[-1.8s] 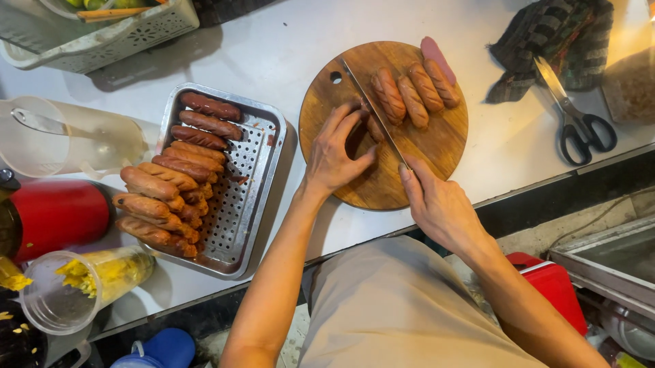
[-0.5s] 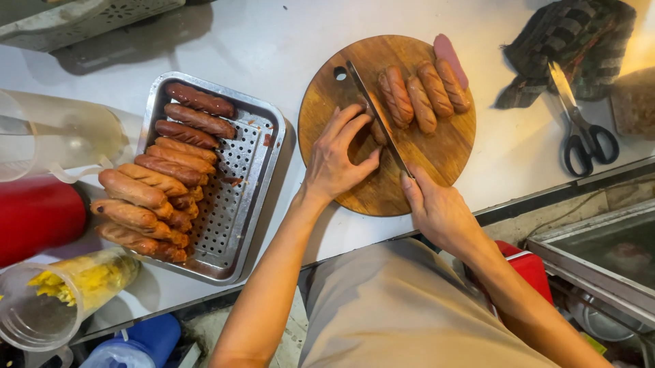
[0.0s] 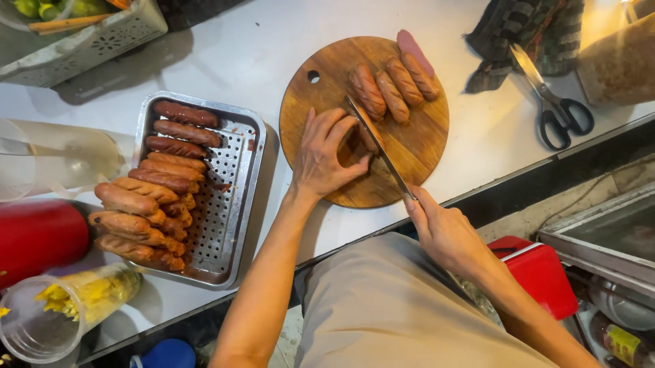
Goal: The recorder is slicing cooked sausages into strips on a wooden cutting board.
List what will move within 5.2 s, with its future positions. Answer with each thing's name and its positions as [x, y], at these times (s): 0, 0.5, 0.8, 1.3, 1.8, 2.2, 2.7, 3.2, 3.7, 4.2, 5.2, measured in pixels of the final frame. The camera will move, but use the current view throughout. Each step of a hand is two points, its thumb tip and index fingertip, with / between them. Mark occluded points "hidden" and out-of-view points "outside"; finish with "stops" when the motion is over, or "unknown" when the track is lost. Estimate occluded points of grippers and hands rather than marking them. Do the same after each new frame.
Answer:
long kitchen knife: [389, 162] [410, 186] [412, 176] [437, 140] [424, 131] [385, 142] [378, 155] [375, 148] [362, 143] [385, 169] [376, 163]
scored cooked sausage: [365, 133] [362, 124] [357, 119] [348, 102] [348, 68] stops
scored cooked sausage: [126, 198] [126, 198] [126, 198] [126, 198] [126, 198] [136, 222] [339, 144] [349, 132] [342, 130] [346, 133] [343, 137]
left hand: [367, 162]/[356, 122] [361, 154]/[356, 116] [359, 139]/[347, 127] [348, 119]/[341, 96] [326, 99]/[304, 70] [169, 212]/[106, 176] [350, 167]/[330, 121] [348, 146]/[341, 126] [350, 149]/[339, 127] [352, 148]/[343, 129] [346, 146]/[336, 131]
right hand: [413, 205]/[407, 195] [447, 237]/[435, 225] [450, 228]/[436, 218] [463, 193]/[451, 183] [453, 179]/[447, 172] [420, 186]/[416, 178] [410, 195]/[406, 180] [404, 189]/[398, 175] [390, 184]/[384, 169] [414, 212]/[406, 192] [405, 201]/[400, 185]

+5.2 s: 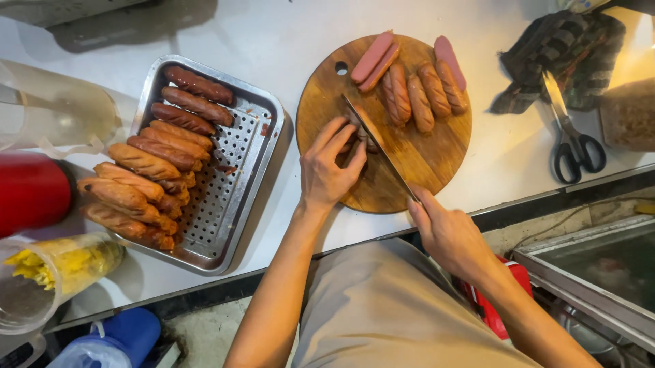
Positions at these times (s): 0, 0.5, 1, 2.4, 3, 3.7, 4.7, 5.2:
long kitchen knife: [389, 160] [443, 163] [478, 139] [403, 153] [390, 149] [382, 148] [386, 158] [389, 169]
scored cooked sausage: [361, 129] [381, 110] [428, 93] [422, 96] stops
scored cooked sausage: [141, 163] [141, 163] [141, 163] [345, 147] [364, 130] stops
left hand: [364, 139]/[356, 122] [392, 120]/[365, 77] [419, 107]/[426, 67] [355, 175]/[332, 117] [374, 156]/[363, 134] [372, 156]/[364, 133] [370, 155]/[361, 132] [366, 156]/[358, 135]
right hand: [414, 205]/[408, 187] [472, 222]/[456, 206] [492, 198]/[481, 183] [430, 205]/[427, 187] [415, 196]/[410, 177] [408, 195]/[401, 174] [412, 207]/[406, 187] [412, 214]/[405, 198]

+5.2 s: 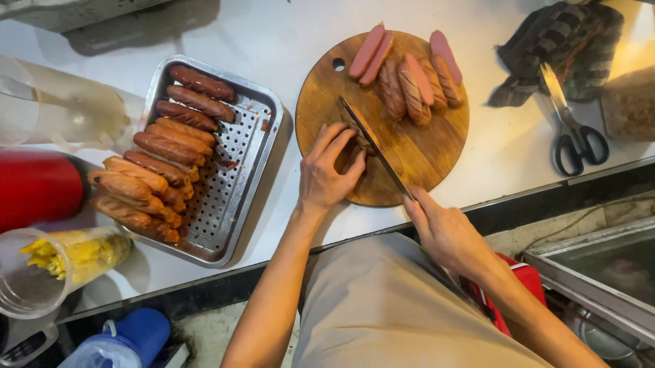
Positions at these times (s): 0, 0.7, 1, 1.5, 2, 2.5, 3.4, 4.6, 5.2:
long kitchen knife: [386, 164] [439, 157] [479, 134] [446, 115] [389, 124] [396, 150] [405, 161] [406, 166] [412, 186]
scored cooked sausage: [357, 129] [365, 118] [351, 91] [336, 68] [336, 80] stops
scored cooked sausage: [120, 185] [120, 185] [120, 185] [120, 185] [121, 192] [362, 153] [383, 140] stops
left hand: [364, 152]/[355, 130] [381, 134]/[359, 83] [353, 111]/[349, 76] [342, 95]/[323, 54] [165, 195]/[81, 159] [379, 175]/[352, 125] [387, 165]/[383, 132] [384, 163]/[379, 134] [376, 163]/[362, 130]
right hand: [409, 206]/[403, 192] [469, 212]/[455, 203] [495, 194]/[482, 186] [467, 170]/[459, 162] [420, 175]/[418, 163] [426, 200]/[422, 183] [427, 209]/[420, 185] [427, 216]/[424, 193] [442, 236]/[433, 216]

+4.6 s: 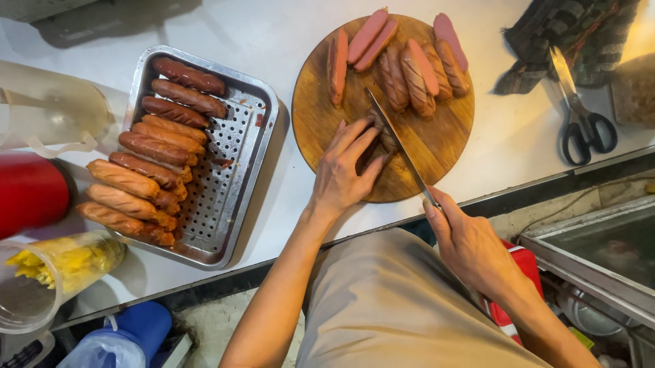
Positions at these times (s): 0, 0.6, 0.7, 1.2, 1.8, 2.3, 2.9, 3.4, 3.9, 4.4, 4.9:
long kitchen knife: [408, 160] [415, 180] [419, 178] [457, 143] [461, 131] [439, 124] [426, 130] [421, 135] [417, 154] [415, 160] [404, 159]
scored cooked sausage: [382, 133] [382, 130] [383, 127] [365, 112] [378, 71] [372, 66] stops
reddish-brown cooked sausages: [157, 148] [157, 148] [157, 148] [157, 148] [157, 148] [164, 147] [170, 116] [189, 74] stops
browned cooked sausage: hidden hidden hidden hidden hidden hidden hidden [185, 136] [366, 150] [386, 138] [384, 142]
left hand: [386, 158]/[381, 128] [377, 158]/[363, 124] [376, 155]/[361, 118] [375, 136]/[378, 104] [353, 77]/[350, 44] [201, 164]/[132, 118] [210, 134]/[132, 82] [217, 151]/[149, 109] [375, 172]/[347, 115] [389, 163]/[380, 132] [389, 163]/[378, 133]
right hand: [432, 211]/[427, 188] [446, 231]/[437, 211] [455, 232]/[442, 210] [474, 204]/[464, 187] [477, 188]/[468, 174] [461, 179]/[453, 170] [450, 185]/[442, 172] [446, 187]/[439, 173] [447, 206]/[443, 187] [437, 211]/[430, 189] [426, 211]/[420, 187]

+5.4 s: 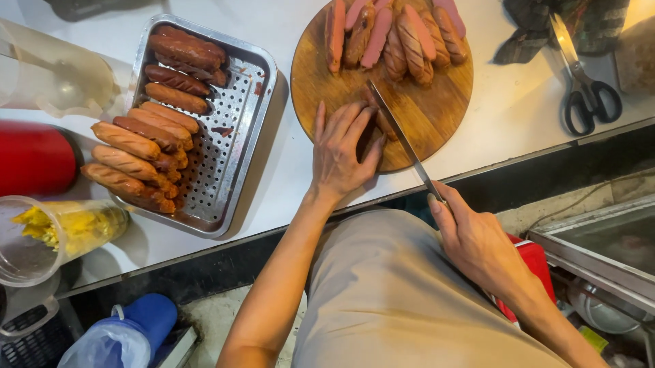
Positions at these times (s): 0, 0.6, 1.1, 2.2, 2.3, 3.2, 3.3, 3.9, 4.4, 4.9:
long kitchen knife: [411, 153] [400, 137] [389, 124] [463, 158] [459, 150] [408, 148] [414, 139] [403, 137] [386, 132] [401, 152]
browned cooked sausage: [382, 116] [377, 111] [370, 106] [389, 104] [384, 103] [384, 103] [390, 95] stops
browned cooked sausage: [177, 98] [177, 98] [177, 98] [177, 98] [177, 98] [185, 97] [262, 114] [370, 118] stops
left hand: [382, 138]/[374, 108] [380, 136]/[372, 107] [378, 136]/[371, 106] [374, 118]/[373, 90] [341, 101]/[334, 76] [229, 130]/[161, 58] [290, 142]/[242, 68] [373, 145]/[364, 116] [376, 141]/[363, 114] [372, 145]/[360, 115]
right hand: [435, 206]/[429, 182] [421, 187]/[414, 170] [410, 167]/[406, 153] [489, 217]/[474, 202] [488, 208]/[474, 196] [441, 185]/[428, 181] [444, 181]/[434, 177] [433, 183]/[431, 168] [416, 175]/[408, 156] [435, 199]/[427, 175]

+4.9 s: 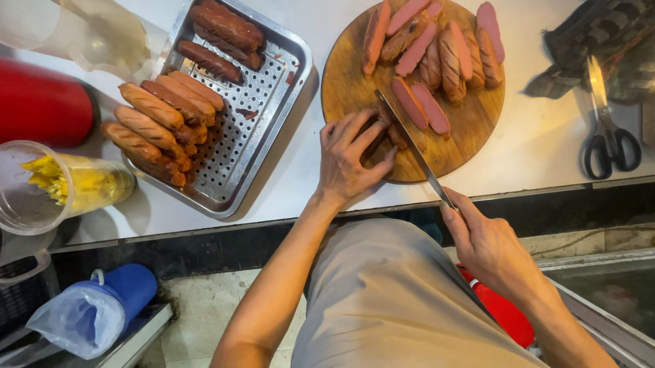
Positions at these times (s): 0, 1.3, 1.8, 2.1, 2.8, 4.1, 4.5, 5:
long kitchen knife: [422, 164] [444, 182] [434, 154] [428, 153] [430, 145] [420, 157] [426, 153] [417, 145]
reddish-brown cooked sausages: [227, 25] [227, 25] [237, 20] [249, 43] [258, 130] [227, 163] stops
browned cooked sausage: [395, 127] [392, 113] [395, 104] [395, 104] [395, 104] [400, 105] [408, 104] [408, 104]
scored cooked sausage: [152, 105] [152, 105] [152, 105] [152, 105] [152, 105] [167, 106] [323, 112] [389, 119]
left hand: [393, 153]/[387, 121] [396, 149]/[387, 114] [241, 1]/outside [252, 8]/outside [257, 160]/[263, 94] [187, 135]/[152, 69] [337, 140]/[321, 73] [395, 145]/[387, 114]
right hand: [449, 216]/[443, 191] [475, 233]/[461, 214] [463, 212]/[454, 195] [454, 206]/[447, 190] [453, 194]/[448, 182] [449, 204]/[441, 188] [451, 199]/[442, 189] [439, 191]/[431, 174]

